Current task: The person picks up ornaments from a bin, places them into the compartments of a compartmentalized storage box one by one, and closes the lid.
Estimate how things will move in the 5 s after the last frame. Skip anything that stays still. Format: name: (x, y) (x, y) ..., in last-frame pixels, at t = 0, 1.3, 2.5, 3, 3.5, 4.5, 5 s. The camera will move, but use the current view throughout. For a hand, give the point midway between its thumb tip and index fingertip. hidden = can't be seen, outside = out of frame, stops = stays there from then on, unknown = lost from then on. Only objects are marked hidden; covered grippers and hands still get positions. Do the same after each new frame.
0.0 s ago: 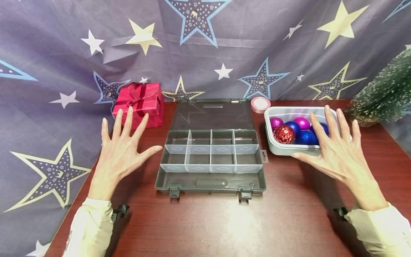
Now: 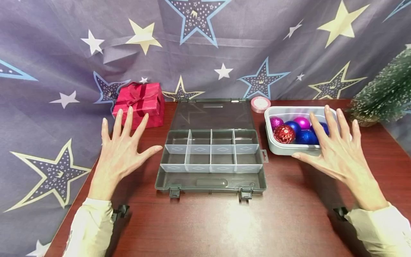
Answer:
red glitter ball ornament: (284, 135) (284, 135) (282, 127) (270, 128) (257, 129) (246, 140) (246, 140)

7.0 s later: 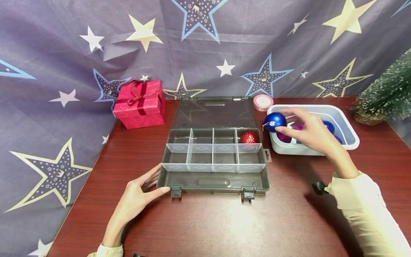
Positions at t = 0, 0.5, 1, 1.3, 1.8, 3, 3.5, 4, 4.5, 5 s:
matte blue ball ornament: (275, 122) (254, 125) (239, 127) (235, 127) (223, 139) stops
blue glitter ball ornament: (310, 136) (310, 136) (310, 136) (310, 136) (310, 136) (310, 136) (307, 136) (305, 136) (303, 131) (296, 123)
right hand: (273, 121) (252, 124) (237, 125) (233, 125) (241, 124) (305, 129) (304, 133) (301, 134) (299, 129) (293, 122)

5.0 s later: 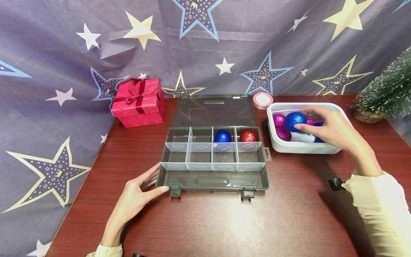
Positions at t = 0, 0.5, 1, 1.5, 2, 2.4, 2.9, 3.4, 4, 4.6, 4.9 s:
blue glitter ball ornament: (295, 122) (278, 118) (264, 122) (248, 120) (228, 121) (214, 124) (203, 128) (200, 129) (202, 137) stops
right hand: (293, 120) (276, 116) (260, 118) (244, 117) (224, 118) (210, 121) (199, 124) (195, 126) (211, 124) (250, 117) (274, 116)

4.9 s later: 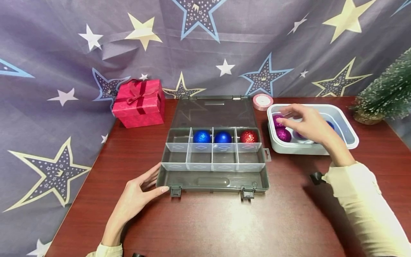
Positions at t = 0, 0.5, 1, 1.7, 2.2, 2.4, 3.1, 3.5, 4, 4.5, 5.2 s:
matte pink ball ornament: (306, 129) (306, 129) (299, 131) (297, 129) (296, 123) (290, 119) (263, 116) (246, 114) (224, 117) (208, 120) (189, 125)
right hand: (274, 117) (301, 121) (297, 128) (293, 127) (292, 122) (287, 119) (261, 116) (243, 114) (221, 117) (205, 119) (186, 124)

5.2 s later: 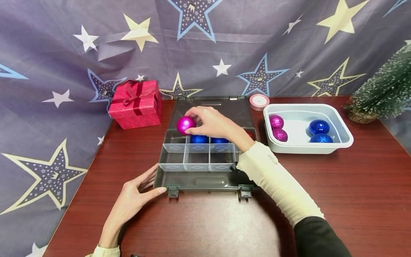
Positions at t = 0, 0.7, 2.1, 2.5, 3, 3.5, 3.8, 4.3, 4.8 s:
matte pink ball ornament: (186, 126) (177, 129) (178, 138) stops
right hand: (183, 125) (173, 128) (254, 111) (276, 116) (277, 119) (273, 120) (273, 122) (273, 121) (279, 119)

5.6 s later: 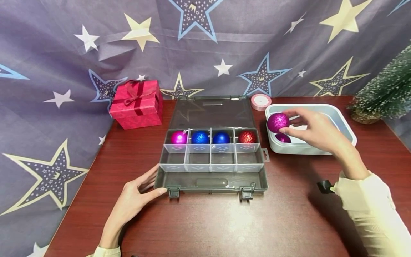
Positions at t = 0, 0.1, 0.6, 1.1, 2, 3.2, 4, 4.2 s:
pink glitter ball ornament: (278, 123) (276, 124) (261, 134) (249, 146) (248, 156) stops
right hand: (277, 122) (274, 124) (259, 135) (248, 145) (267, 135) (279, 134) stops

